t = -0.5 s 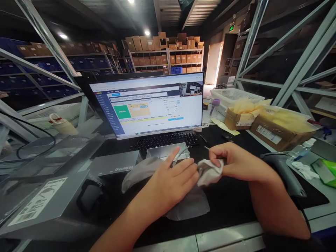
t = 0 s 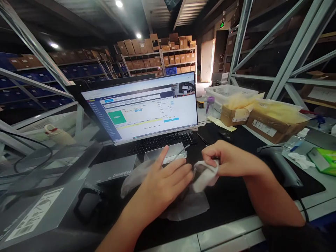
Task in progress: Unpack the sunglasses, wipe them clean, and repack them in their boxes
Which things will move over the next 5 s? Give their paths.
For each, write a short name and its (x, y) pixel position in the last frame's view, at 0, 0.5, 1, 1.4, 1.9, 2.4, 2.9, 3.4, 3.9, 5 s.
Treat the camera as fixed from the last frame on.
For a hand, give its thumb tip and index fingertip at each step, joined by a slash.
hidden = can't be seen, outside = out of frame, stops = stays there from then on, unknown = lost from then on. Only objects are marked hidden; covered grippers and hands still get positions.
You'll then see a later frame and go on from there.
white cleaning cloth: (205, 175) (210, 158) (209, 130) (188, 159) (178, 149) (183, 152) (186, 151) (192, 152) (192, 152) (199, 138)
thin-framed clear-lens sunglasses: (191, 168) (190, 163) (182, 155) (174, 156) (170, 155) (176, 153) (177, 154) (181, 151) (181, 150) (177, 152)
left hand: (187, 179)/(193, 175) (184, 177)/(189, 171) (175, 165)/(172, 161) (173, 160)/(170, 158) (175, 161)/(171, 157) (176, 161)/(174, 157) (179, 163)/(178, 160) (181, 163)/(183, 161) (181, 164)/(182, 162) (178, 163)/(173, 160)
right hand: (207, 176)/(219, 169) (211, 159)/(225, 150) (224, 114)/(215, 113) (195, 142)/(198, 144) (199, 145)/(191, 159) (184, 152)/(194, 147) (178, 160)/(194, 166) (192, 141)/(205, 146) (193, 137)/(204, 143) (204, 129)/(203, 120)

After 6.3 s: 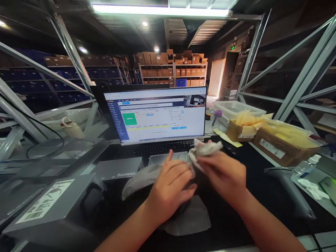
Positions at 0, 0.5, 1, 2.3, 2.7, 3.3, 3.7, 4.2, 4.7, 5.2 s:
white cleaning cloth: (203, 151) (224, 149) (192, 164) (210, 154) (208, 156) (203, 159) (207, 161) (201, 170) (189, 176) (216, 155)
thin-framed clear-lens sunglasses: (192, 165) (193, 159) (180, 160) (197, 166) (196, 166) (192, 165) (187, 164) (182, 163) (185, 160) (185, 159)
left hand: (191, 180)/(195, 175) (186, 176)/(188, 172) (187, 174)/(183, 168) (198, 187)/(196, 175) (198, 185)/(195, 172) (194, 179)/(191, 169) (190, 175)/(186, 168) (189, 174)/(180, 168) (187, 175)/(185, 168) (171, 176)/(178, 162)
right hand: (201, 164)/(190, 160) (224, 134)/(225, 132) (204, 171)/(190, 152) (211, 152)/(205, 150) unknown

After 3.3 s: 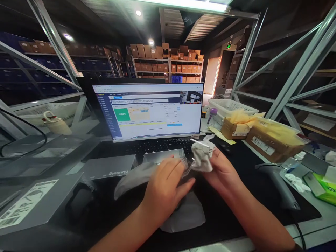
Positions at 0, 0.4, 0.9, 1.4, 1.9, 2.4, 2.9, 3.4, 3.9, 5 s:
white cleaning cloth: (202, 157) (205, 159) (198, 167) (186, 174) (213, 152) (186, 186) (194, 178) (219, 140) (186, 167) (180, 170)
thin-framed clear-lens sunglasses: (190, 163) (184, 162) (179, 161) (182, 158) (182, 157) (184, 176) (184, 172) (176, 157) stops
left hand: (192, 177)/(188, 167) (188, 173)/(184, 166) (186, 172)/(177, 166) (184, 173)/(182, 166) (168, 174)/(175, 160) (179, 194)/(188, 158) (180, 180)/(187, 165) (164, 162)/(166, 148) (168, 168)/(168, 151) (166, 164)/(167, 150)
right hand: (204, 155)/(203, 153) (204, 163)/(202, 164) (201, 152)/(203, 164) (182, 181)/(187, 186) (212, 150)/(215, 150) (189, 184)/(191, 187) (195, 182)/(200, 183) (217, 140)/(217, 133) (177, 176)/(180, 167) (175, 182)/(176, 187)

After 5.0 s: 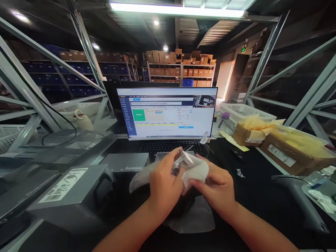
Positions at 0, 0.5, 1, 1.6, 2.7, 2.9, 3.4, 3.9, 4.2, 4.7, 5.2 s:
white cleaning cloth: (195, 170) (214, 156) (192, 183) (209, 173) (226, 153) (212, 150) (199, 144) (218, 150) (222, 157) (204, 182) (198, 171)
thin-framed clear-lens sunglasses: (190, 157) (188, 160) (192, 163) (190, 162) (190, 161) (191, 164) (188, 160) (191, 160) (189, 161) (195, 167) (196, 165)
left hand: (180, 164)/(182, 150) (181, 163)/(180, 150) (183, 166)/(183, 152) (182, 164)/(182, 151) (178, 165)/(183, 151) (180, 166)/(186, 152) (179, 165)/(188, 152) (181, 163)/(186, 150) (180, 163)/(184, 150) (192, 169)/(195, 157) (194, 169)/(195, 157)
right hand: (190, 180)/(191, 185) (214, 150)/(216, 144) (193, 180)/(188, 167) (210, 168)/(201, 157) (231, 149)/(229, 143) (218, 165)/(211, 157) (203, 173)/(192, 158) (227, 147)/(219, 139) (222, 148)/(222, 141) (205, 173)/(201, 165) (201, 171)/(199, 166)

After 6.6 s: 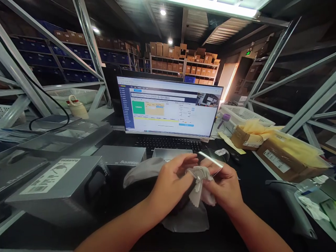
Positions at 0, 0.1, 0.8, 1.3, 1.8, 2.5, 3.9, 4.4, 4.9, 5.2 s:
white cleaning cloth: (201, 185) (201, 185) (205, 177) (219, 172) (202, 178) (213, 175) (214, 188) (243, 195) (195, 171) (214, 185)
thin-framed clear-lens sunglasses: (198, 169) (199, 169) (203, 170) (199, 168) (196, 167) (201, 170) (199, 167) (197, 163) (198, 162) (195, 160)
left hand: (194, 171)/(198, 156) (195, 171)/(198, 155) (193, 177)/(202, 157) (190, 174)/(197, 154) (193, 171)/(195, 152) (192, 174)/(200, 154) (188, 170)/(193, 151) (184, 170)/(195, 152) (187, 170)/(197, 155) (182, 168)/(193, 151)
right hand: (200, 179)/(206, 179) (199, 178)/(204, 178) (201, 169)/(202, 162) (218, 158)/(212, 154) (205, 174)/(205, 167) (210, 163)/(204, 159) (209, 177)/(208, 172) (242, 186)/(235, 188) (205, 186)/(194, 176) (225, 192)/(213, 187)

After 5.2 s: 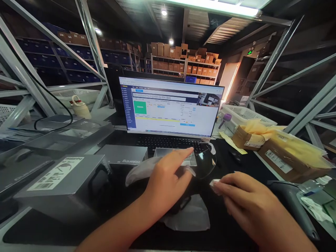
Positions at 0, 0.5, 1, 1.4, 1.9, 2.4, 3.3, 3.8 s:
white cleaning cloth: (215, 184) (198, 171) (228, 151) (222, 187) (228, 187) stops
thin-framed clear-lens sunglasses: (196, 159) (199, 163) (197, 162) (202, 168) (207, 173) (213, 170) (214, 177) (220, 176)
left hand: (184, 167)/(194, 150) (191, 170)/(200, 155) (186, 168)/(197, 153) (192, 171)/(202, 157) (199, 176)/(207, 163) (199, 173)/(201, 156) (200, 172)/(207, 169) (204, 177)/(210, 174)
right hand: (227, 191)/(214, 186) (206, 183)/(198, 171) (234, 158)/(227, 152) (223, 176)/(219, 174) (236, 173)/(239, 156) (249, 176)/(243, 172) (246, 172)/(240, 172) (245, 169)/(239, 169)

